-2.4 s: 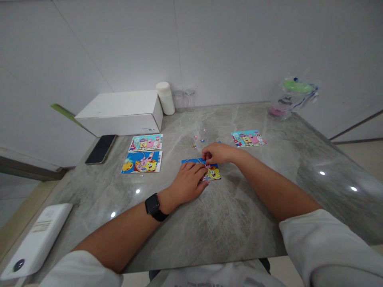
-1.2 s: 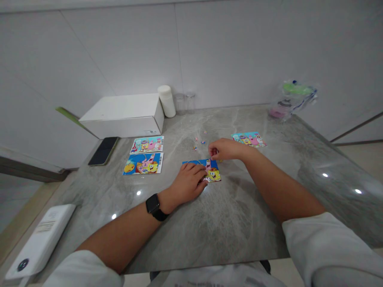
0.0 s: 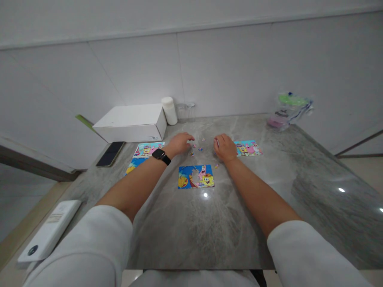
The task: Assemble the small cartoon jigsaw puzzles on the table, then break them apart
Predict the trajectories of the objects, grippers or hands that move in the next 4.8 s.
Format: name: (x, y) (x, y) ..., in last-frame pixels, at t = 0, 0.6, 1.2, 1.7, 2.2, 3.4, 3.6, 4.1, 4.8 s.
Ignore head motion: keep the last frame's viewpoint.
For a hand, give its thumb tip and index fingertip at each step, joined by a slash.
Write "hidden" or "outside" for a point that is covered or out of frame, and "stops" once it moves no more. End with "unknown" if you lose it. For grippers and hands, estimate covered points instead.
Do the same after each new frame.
small pink jigsaw piece: hidden (191, 146) (190, 156) (190, 167) (192, 171) (193, 173) (191, 171) (192, 172) (196, 174)
left hand: (189, 145)/(193, 142) (189, 150)/(188, 150) (191, 158)/(188, 160) (192, 166)/(188, 169) (195, 169)/(191, 174) (194, 176)/(195, 173) (190, 173)/(190, 170) (192, 174)/(191, 171) (196, 179)/(195, 175)
right hand: (216, 140)/(215, 140) (220, 138)/(218, 137) (225, 138)/(222, 134) (206, 168)/(204, 159) (198, 176)/(196, 174) (198, 176)/(197, 172) (203, 170)/(201, 165) (205, 168)/(203, 166) (205, 169)/(202, 169)

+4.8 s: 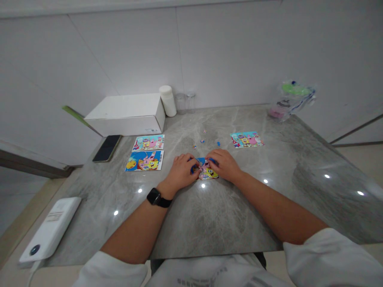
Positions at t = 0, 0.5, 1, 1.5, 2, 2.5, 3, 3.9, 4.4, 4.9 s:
left hand: (199, 171)/(199, 167) (199, 170)/(199, 165) (200, 170)/(201, 165) (199, 170)/(199, 167) (199, 168)/(200, 166) (199, 169)/(200, 167) (200, 169)/(202, 167) (187, 156)/(191, 154) (183, 152)/(187, 149) (182, 152)/(187, 149)
right hand: (208, 161)/(205, 161) (209, 162)/(206, 162) (208, 162)/(205, 162) (209, 162)/(205, 162) (208, 162)/(205, 163) (207, 166)/(205, 166) (206, 169)/(204, 169) (212, 157)/(208, 157) (213, 144)/(210, 143) (203, 141)/(203, 141)

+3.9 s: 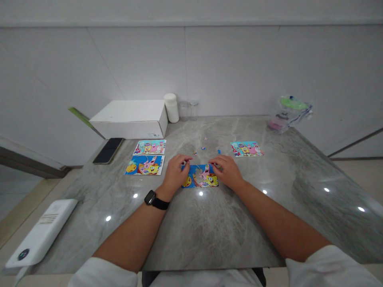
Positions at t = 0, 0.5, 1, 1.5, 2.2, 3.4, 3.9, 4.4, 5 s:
small blue and white jigsaw piece: (203, 148) (203, 148) (204, 148) (206, 151) (202, 160) (199, 166) (199, 166) (201, 162) (200, 165)
left hand: (188, 162)/(192, 160) (184, 158)/(188, 155) (183, 158)/(188, 155) (186, 160)/(190, 157) (192, 166)/(193, 158) (199, 177)/(198, 163) (200, 177)/(198, 162) (199, 176)/(198, 162) (196, 173)/(199, 171)
right hand: (213, 165)/(208, 165) (213, 151)/(211, 150) (204, 148)/(204, 148) (208, 150)/(205, 151) (204, 160)/(202, 160) (202, 169)/(201, 171) (202, 169)/(200, 170) (204, 163)/(202, 163) (204, 168)/(203, 168)

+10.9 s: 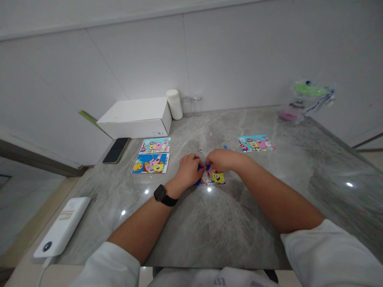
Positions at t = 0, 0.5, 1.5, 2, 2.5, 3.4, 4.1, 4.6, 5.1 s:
small blue and white jigsaw piece: (208, 166) (207, 166) (207, 165) (208, 165) (208, 165) (208, 165) (201, 156) (202, 153) (203, 158)
left hand: (202, 169)/(203, 168) (203, 167)/(203, 167) (202, 167)/(202, 166) (203, 166)/(204, 166) (204, 166)/(204, 165) (202, 164)/(202, 165) (201, 160)/(202, 160) stops

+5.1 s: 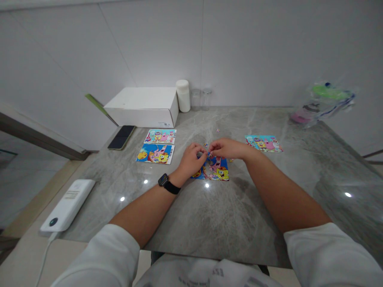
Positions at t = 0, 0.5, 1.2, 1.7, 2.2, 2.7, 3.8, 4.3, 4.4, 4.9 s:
small blue and white jigsaw piece: (209, 152) (211, 158) (210, 159) stops
left hand: (205, 154)/(206, 155) (208, 161)/(208, 160) (212, 168)/(207, 164) (212, 168)/(207, 163) (212, 169)/(207, 162) (212, 169)/(211, 163) (213, 168)/(214, 165) (194, 152)/(200, 148) (194, 163)/(196, 155) (194, 177)/(197, 163)
right hand: (211, 156)/(209, 157) (214, 160)/(212, 161) (213, 160)/(213, 162) (213, 161)/(212, 161) (216, 155)/(215, 155) (216, 155)/(215, 155) (223, 142)/(223, 142) (230, 164)/(226, 162) (228, 170)/(224, 164) (224, 178)/(221, 168)

